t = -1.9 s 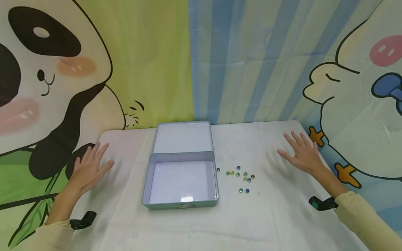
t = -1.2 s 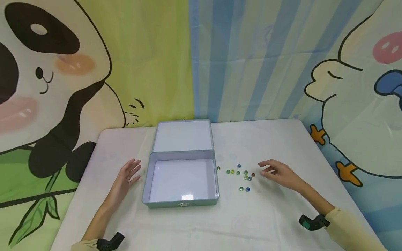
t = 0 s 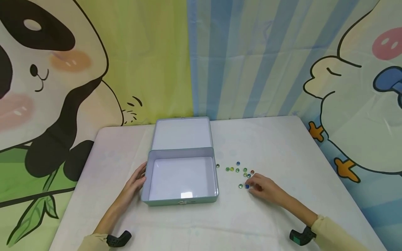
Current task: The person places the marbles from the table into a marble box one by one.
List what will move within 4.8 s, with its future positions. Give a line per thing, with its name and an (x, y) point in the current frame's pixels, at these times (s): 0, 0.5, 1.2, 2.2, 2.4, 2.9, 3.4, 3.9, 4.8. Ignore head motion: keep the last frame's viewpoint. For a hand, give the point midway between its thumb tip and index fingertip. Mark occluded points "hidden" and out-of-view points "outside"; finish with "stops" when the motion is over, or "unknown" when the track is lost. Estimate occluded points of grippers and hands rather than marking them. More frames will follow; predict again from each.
dark blue marble: (247, 187) (247, 186) (244, 179) (183, 160) (172, 167) (160, 170) (162, 168) (162, 168) (154, 196)
right hand: (247, 189) (246, 190) (242, 183) (182, 163) (170, 169) (158, 173) (160, 171) (160, 171) (226, 173)

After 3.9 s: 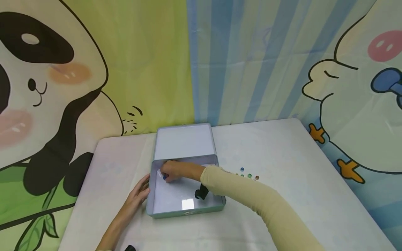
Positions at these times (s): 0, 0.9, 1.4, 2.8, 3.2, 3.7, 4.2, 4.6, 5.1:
dark blue marble: (165, 177) (158, 207) stops
red marble: (257, 177) (257, 177) (257, 177) (258, 176) (251, 175) (241, 167) (198, 165) (169, 177) (165, 176)
right hand: (163, 180) (232, 180) (264, 177) (255, 180) (248, 178) (237, 171) (193, 168) (166, 179) (162, 180)

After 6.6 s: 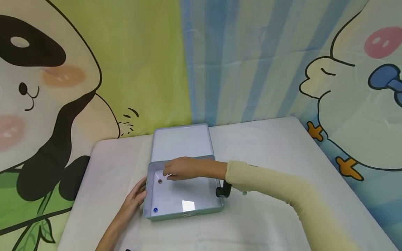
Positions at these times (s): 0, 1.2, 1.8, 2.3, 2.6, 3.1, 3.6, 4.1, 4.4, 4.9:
light blue marble: (253, 182) (253, 182) (253, 181) (253, 181) (254, 178) (241, 177) (224, 177) (203, 171) (184, 170) (171, 175)
right hand: (165, 180) (256, 185) (252, 185) (252, 185) (253, 182) (240, 178) (222, 178) (200, 173) (182, 172) (169, 177)

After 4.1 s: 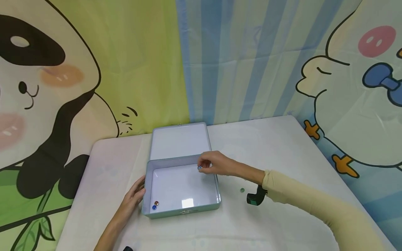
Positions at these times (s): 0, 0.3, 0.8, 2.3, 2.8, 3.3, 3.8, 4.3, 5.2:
light blue marble: (200, 168) (181, 166) (169, 171) (180, 191) stops
right hand: (198, 171) (180, 170) (168, 175) (188, 183) (222, 184) (251, 187) (251, 184) (238, 176) (236, 174)

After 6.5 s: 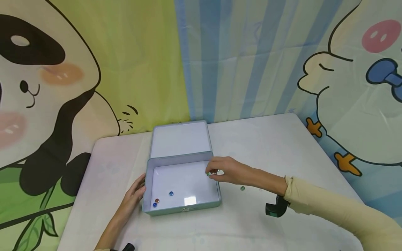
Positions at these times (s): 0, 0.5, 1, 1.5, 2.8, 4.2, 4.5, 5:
green glass marble: (209, 174) (184, 170) (176, 171) (176, 173) (163, 198) stops
green glass marble: (242, 188) (242, 188) (242, 188) (242, 188) (242, 188) (242, 185) (240, 180) (235, 178)
right hand: (208, 178) (182, 174) (174, 174) (176, 178) (233, 170) (240, 188) (239, 183) (233, 182)

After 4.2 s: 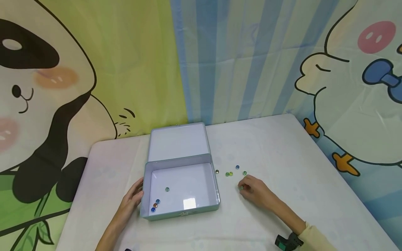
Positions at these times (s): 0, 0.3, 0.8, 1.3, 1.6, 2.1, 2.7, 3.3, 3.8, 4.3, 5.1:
green glass marble: (241, 188) (239, 182) (234, 181) (225, 180) (218, 180) (206, 177) (176, 174) (169, 176) (168, 176) (163, 186) (163, 186)
right hand: (239, 191) (237, 185) (231, 185) (223, 183) (217, 183) (205, 181) (174, 179) (169, 183) (168, 183) (185, 173) (235, 169)

